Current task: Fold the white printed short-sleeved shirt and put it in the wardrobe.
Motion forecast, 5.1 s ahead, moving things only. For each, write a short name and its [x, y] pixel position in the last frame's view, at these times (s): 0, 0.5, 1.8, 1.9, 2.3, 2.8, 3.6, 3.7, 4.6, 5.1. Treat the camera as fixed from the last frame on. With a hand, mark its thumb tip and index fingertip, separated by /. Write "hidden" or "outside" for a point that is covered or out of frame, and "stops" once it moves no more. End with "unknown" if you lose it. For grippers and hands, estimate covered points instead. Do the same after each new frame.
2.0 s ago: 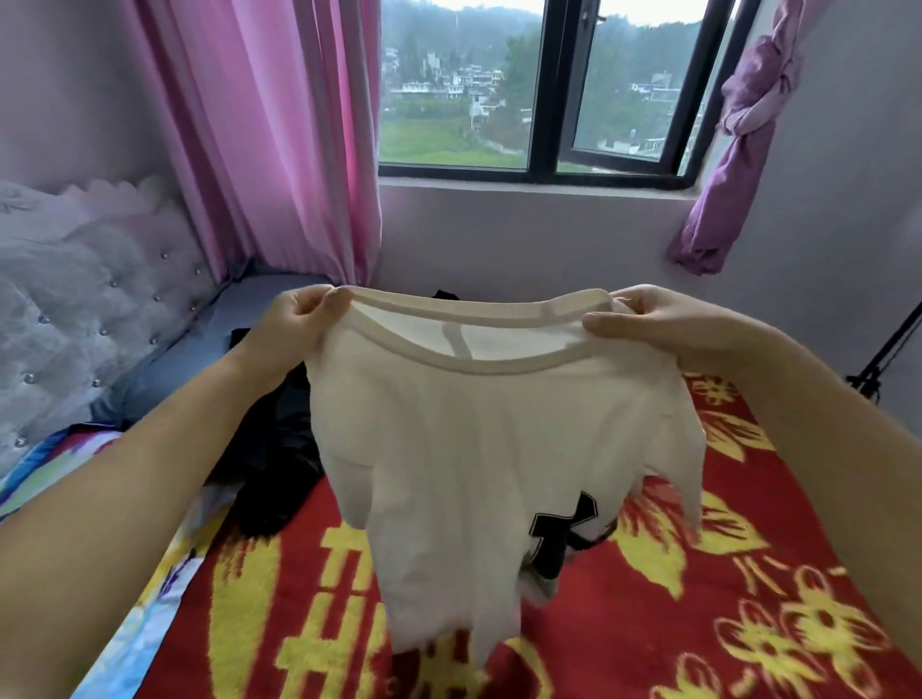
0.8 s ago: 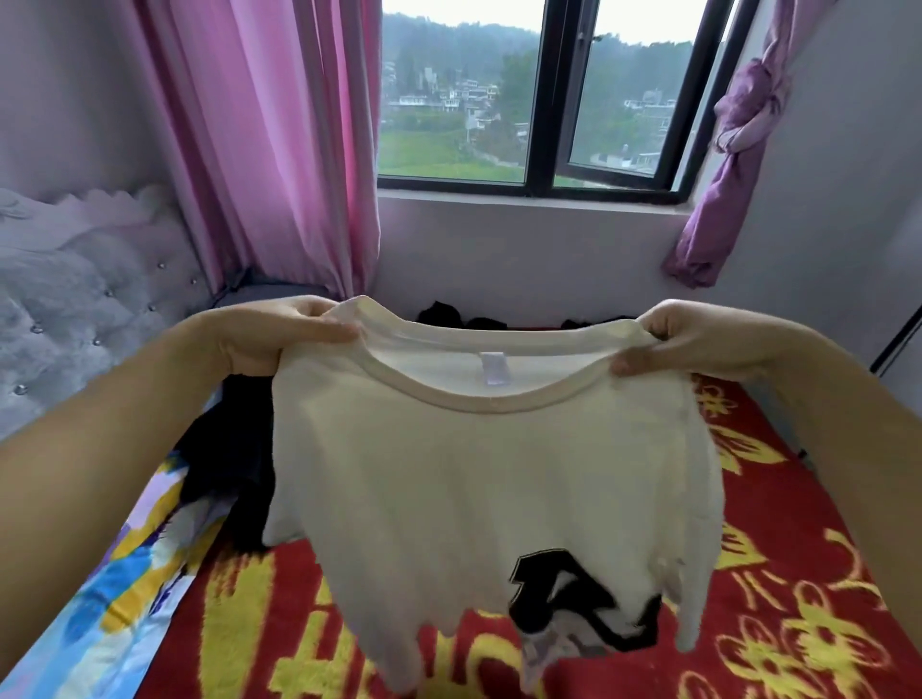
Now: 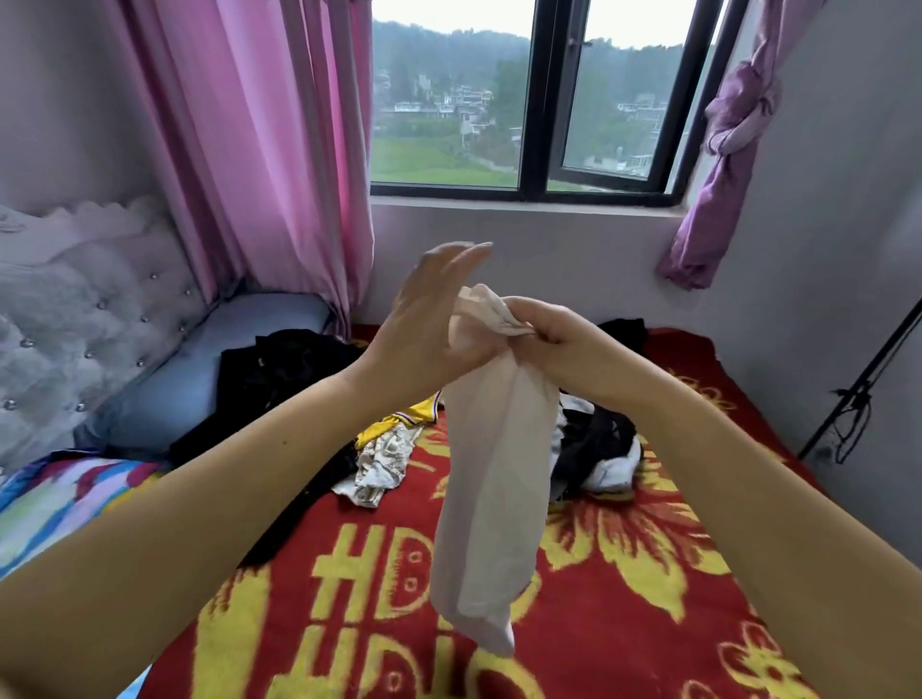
white printed short-sleeved shirt: [493, 468] [432, 465] [438, 459] [431, 459] [409, 472] [450, 453] [426, 413] [423, 416] [448, 584] [457, 634]
left hand: [507, 341]/[494, 264] [486, 293]/[487, 294] [488, 308]/[450, 317] [463, 299]/[432, 305] [461, 351]/[432, 365] [420, 266]/[402, 283] [349, 259]/[357, 271] [361, 253]/[361, 258] outside outside
right hand: [508, 340]/[476, 329] [504, 464]/[486, 461] [510, 435]/[500, 436] [535, 435]/[530, 444] [460, 517]/[460, 526] [574, 402]/[573, 418] [602, 384]/[599, 395] [595, 359]/[587, 369] [590, 560]/[570, 558] [531, 613]/[507, 611]

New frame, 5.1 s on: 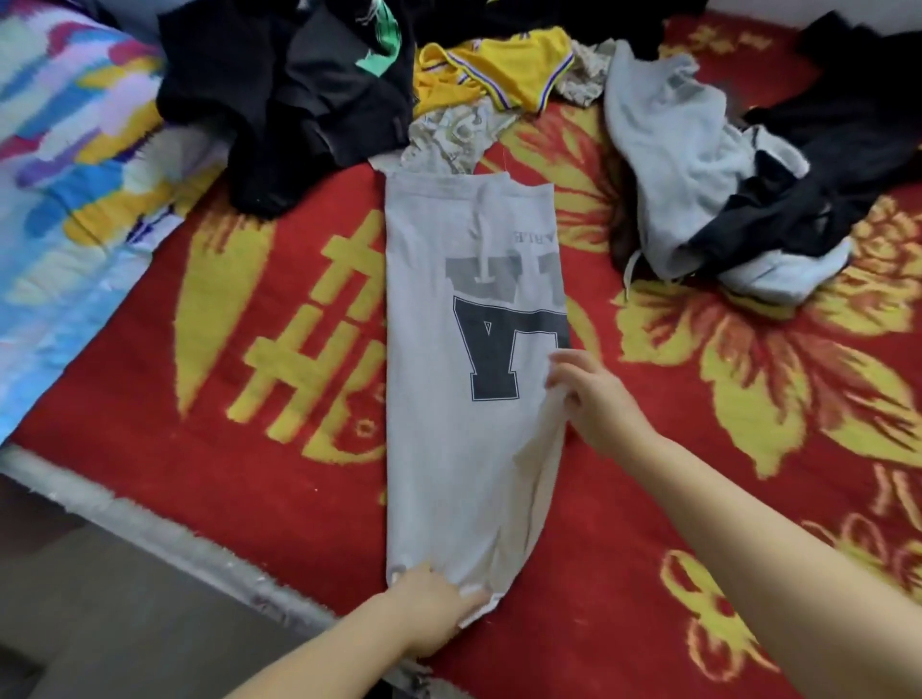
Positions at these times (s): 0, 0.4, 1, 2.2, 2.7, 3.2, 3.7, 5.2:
white printed short-sleeved shirt: [468, 382] [469, 394] [474, 381] [472, 324] [474, 337] [468, 366] [468, 372] [448, 382]
left hand: [453, 608]/[483, 580] [481, 443]/[480, 403] [455, 439]/[481, 395] [433, 491]/[434, 424] [393, 475]/[442, 434] [393, 388]/[391, 392] [418, 427]/[406, 389] [393, 347]/[373, 332]
right hand: [575, 400]/[543, 384] [563, 418]/[571, 377] [539, 420]/[510, 374] [499, 487]/[467, 436] [529, 471]/[479, 442] [531, 384]/[527, 370] [521, 437]/[525, 414] [504, 343]/[519, 304]

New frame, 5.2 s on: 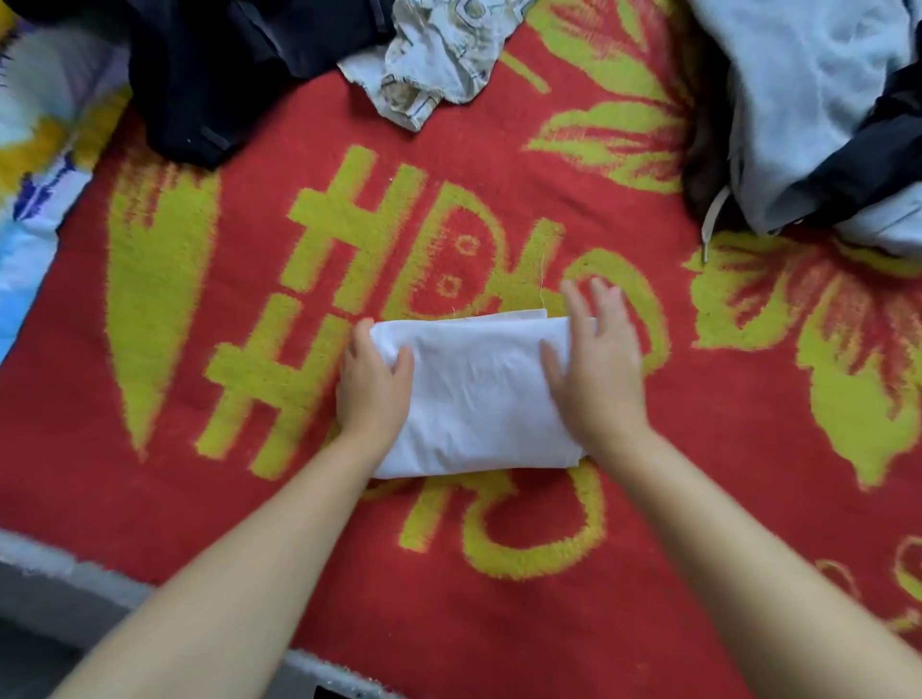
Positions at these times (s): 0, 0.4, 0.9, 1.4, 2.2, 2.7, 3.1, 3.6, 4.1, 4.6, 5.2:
white printed short-sleeved shirt: [475, 393] [487, 392] [492, 393] [482, 398] [484, 399] outside hidden hidden hidden outside outside
left hand: [399, 347]/[370, 326] [365, 350]/[352, 358] [401, 352]/[376, 317] [407, 420]/[385, 378] [396, 419]/[446, 362] outside/[209, 602] outside unknown
right hand: [549, 342]/[569, 286] [611, 357]/[616, 345] [568, 353]/[570, 313] [545, 405]/[540, 366] [560, 402]/[510, 351] [491, 680]/[322, 585] outside unknown

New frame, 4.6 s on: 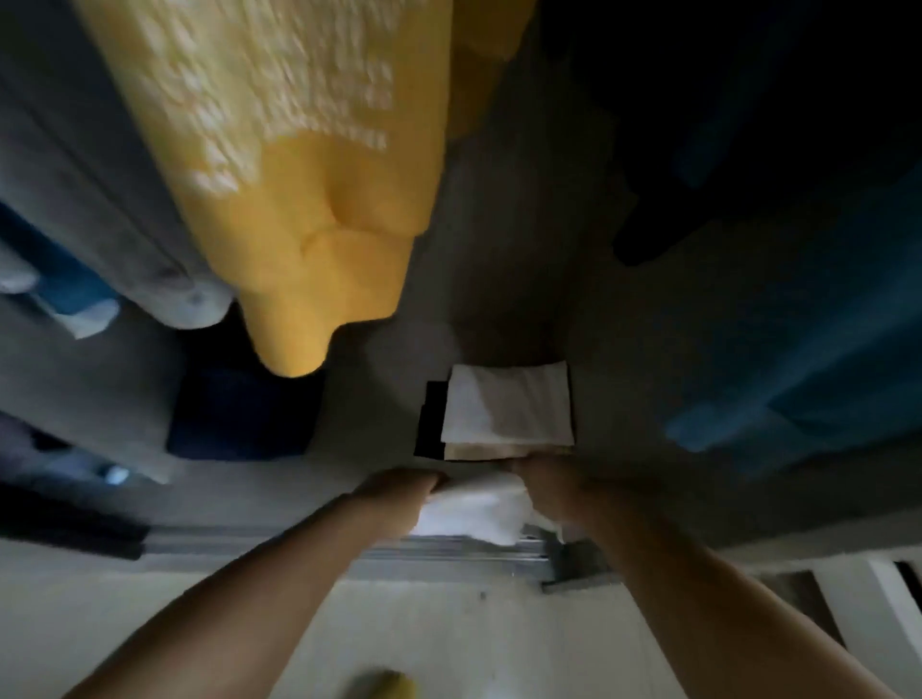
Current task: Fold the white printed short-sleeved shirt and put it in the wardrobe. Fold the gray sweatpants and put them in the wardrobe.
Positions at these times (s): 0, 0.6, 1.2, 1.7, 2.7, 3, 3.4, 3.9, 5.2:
white printed short-sleeved shirt: [475, 509] [506, 403] [509, 398] [509, 398] hidden hidden hidden hidden hidden
left hand: [427, 498]/[450, 474] [474, 422]/[491, 396] [449, 481]/[469, 441] [463, 586]/[487, 550] unknown
right hand: [525, 484]/[498, 457] [539, 429]/[527, 396] [540, 484]/[530, 463] [601, 606]/[571, 566] unknown

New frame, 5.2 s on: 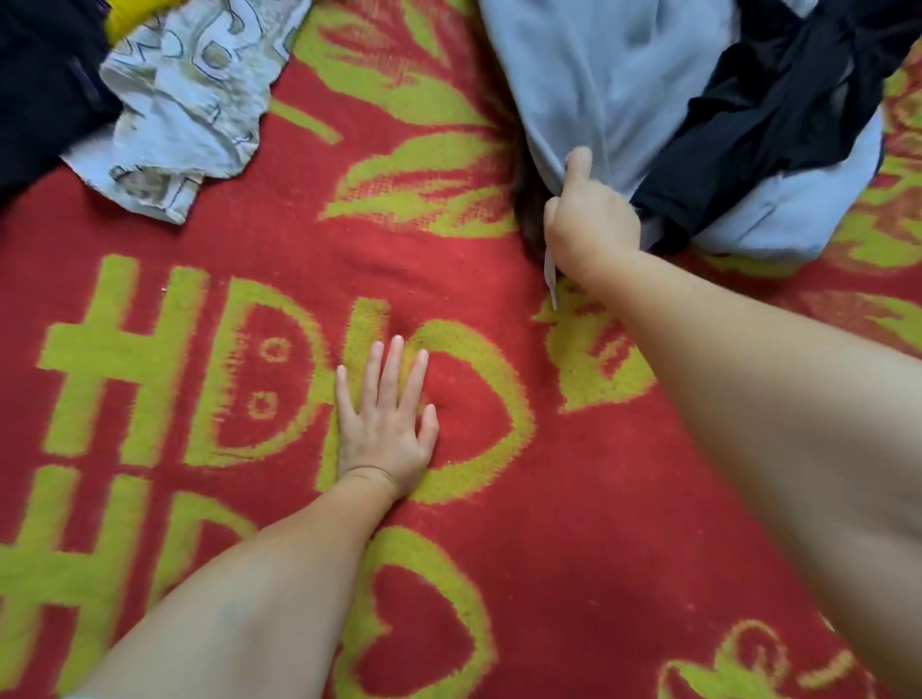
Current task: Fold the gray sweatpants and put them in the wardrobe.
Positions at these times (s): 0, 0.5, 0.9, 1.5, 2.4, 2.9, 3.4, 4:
gray sweatpants: [641, 101] [548, 356] [479, 568] [320, 581] outside [257, 622] [342, 632] outside
left hand: [427, 404]/[415, 349] [410, 428]/[409, 370] [354, 559]/[358, 532] [70, 547]/[73, 506] outside outside/[349, 603] [327, 644]/[344, 548] [693, 537]/[658, 477]
right hand: [570, 196]/[571, 170] [451, 553]/[456, 550] outside [552, 541]/[649, 510] [561, 657]/[561, 625] [509, 540]/[558, 485] [622, 574]/[627, 549] outside/[787, 692]

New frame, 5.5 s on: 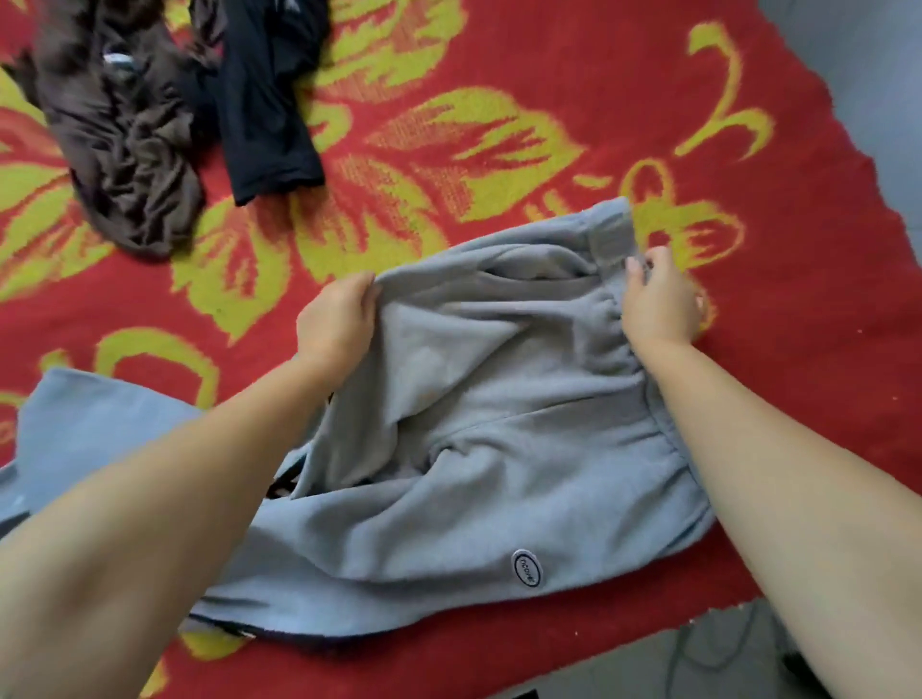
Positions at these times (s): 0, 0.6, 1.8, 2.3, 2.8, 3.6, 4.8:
gray sweatpants: [425, 447] [374, 474] [272, 558] [184, 548] [258, 488] [219, 538] [275, 496]
left hand: [371, 281]/[369, 294] [189, 467]/[168, 414] [38, 575]/[36, 585] outside outside outside [111, 411]/[108, 409]
right hand: [640, 256]/[645, 266] [376, 402]/[380, 353] [215, 524]/[225, 518] [130, 418]/[139, 420] [295, 561]/[276, 509] [202, 381]/[191, 353] [246, 364]/[254, 346]

